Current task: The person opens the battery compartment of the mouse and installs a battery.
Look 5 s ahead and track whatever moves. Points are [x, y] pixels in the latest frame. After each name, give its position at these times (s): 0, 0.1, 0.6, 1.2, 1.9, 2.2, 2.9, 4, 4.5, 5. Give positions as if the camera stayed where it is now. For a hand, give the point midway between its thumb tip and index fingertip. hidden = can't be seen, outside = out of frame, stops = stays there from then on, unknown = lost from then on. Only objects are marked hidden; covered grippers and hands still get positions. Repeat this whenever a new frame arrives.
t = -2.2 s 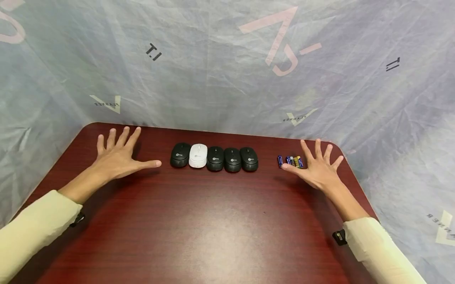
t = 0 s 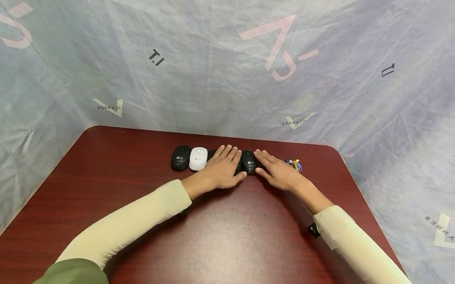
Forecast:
black wireless mouse: [248, 163] [248, 163] [250, 164] [253, 175] [248, 187] [241, 190] [224, 189] [217, 190] stops
left hand: [244, 162] [246, 164] [250, 169] [251, 180] [245, 193] [236, 197] [217, 197] [208, 190] [211, 190] [213, 193]
right hand: [256, 161] [256, 161] [256, 164] [259, 176] [254, 189] [247, 191] [231, 192] [229, 191] [226, 191] [225, 192]

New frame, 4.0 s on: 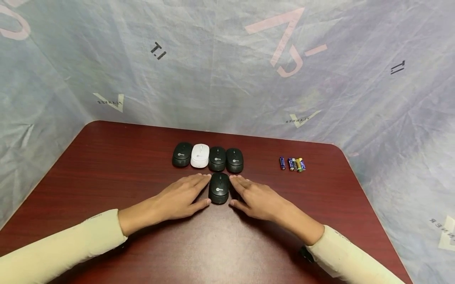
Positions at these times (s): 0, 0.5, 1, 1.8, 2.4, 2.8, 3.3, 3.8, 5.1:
black wireless mouse: [219, 189] [219, 189] [220, 189] [220, 188] [222, 182] [222, 179] [220, 185] [219, 189] [215, 190]
left hand: [210, 188] [213, 188] [214, 191] [215, 187] [220, 178] [221, 173] [220, 175] [221, 175] [218, 182]
right hand: [231, 190] [228, 190] [227, 190] [226, 187] [227, 179] [227, 178] [226, 179] [225, 182] [226, 175]

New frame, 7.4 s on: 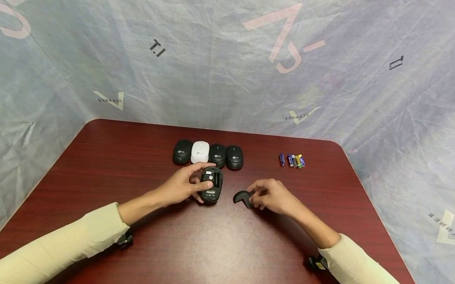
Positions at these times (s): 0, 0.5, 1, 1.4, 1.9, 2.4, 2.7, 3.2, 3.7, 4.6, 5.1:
right hand: [250, 198] [249, 199] [249, 197] [253, 193] [262, 187] [271, 181] [279, 177] [294, 169] [303, 165] [307, 158] [306, 160]

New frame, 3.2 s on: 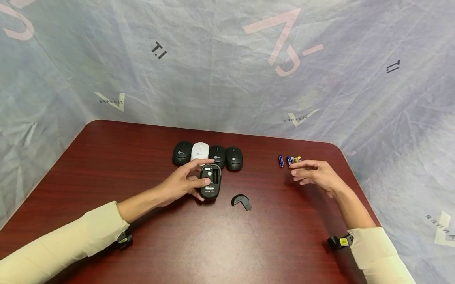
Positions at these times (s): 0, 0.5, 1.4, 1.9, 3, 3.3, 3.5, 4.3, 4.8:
blue and yellow battery: [300, 159] [300, 159] [300, 159] [303, 163] [311, 163] [313, 161] [314, 161] [303, 160] [286, 162]
right hand: [293, 170] [302, 166] [306, 160] [305, 162] [311, 164] [315, 162] [316, 160] [304, 158] [288, 162]

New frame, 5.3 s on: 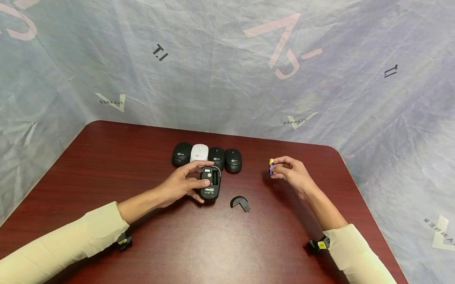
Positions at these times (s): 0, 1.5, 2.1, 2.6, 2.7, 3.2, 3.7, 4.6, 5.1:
black wireless mouse: [210, 183] [218, 183] [220, 183] [221, 182] [221, 182] [220, 182] [221, 182] [209, 188] [195, 194]
blue and yellow battery: [272, 166] [235, 170] [230, 169] [226, 175] [226, 175] [225, 177] [226, 178] [214, 183] [200, 188]
left hand: [211, 174] [220, 174] [222, 174] [223, 173] [223, 173] [222, 173] [223, 173] [211, 177] [197, 185]
right hand: [273, 167] [237, 170] [231, 169] [228, 174] [228, 175] [226, 170] [226, 171] [216, 176] [202, 182]

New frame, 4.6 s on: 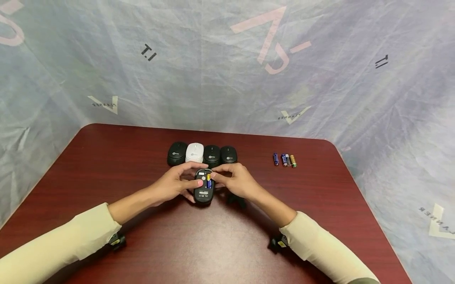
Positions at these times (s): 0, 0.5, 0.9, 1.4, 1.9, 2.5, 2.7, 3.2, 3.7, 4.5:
black wireless mouse: [204, 186] [190, 192] [178, 189] [164, 184] [156, 172] [143, 167] [141, 170] [141, 176] [143, 175] [140, 170]
blue and yellow battery: [209, 181] [195, 187] [183, 184] [169, 179] [162, 170] hidden hidden hidden hidden hidden
left hand: [205, 175] [192, 183] [180, 180] [166, 174] [156, 165] [143, 166] [141, 171] [134, 183] [139, 180] [137, 175]
right hand: [210, 174] [196, 181] [185, 178] [170, 173] [162, 163] [149, 166] [147, 169] [145, 186] [148, 194] [143, 189]

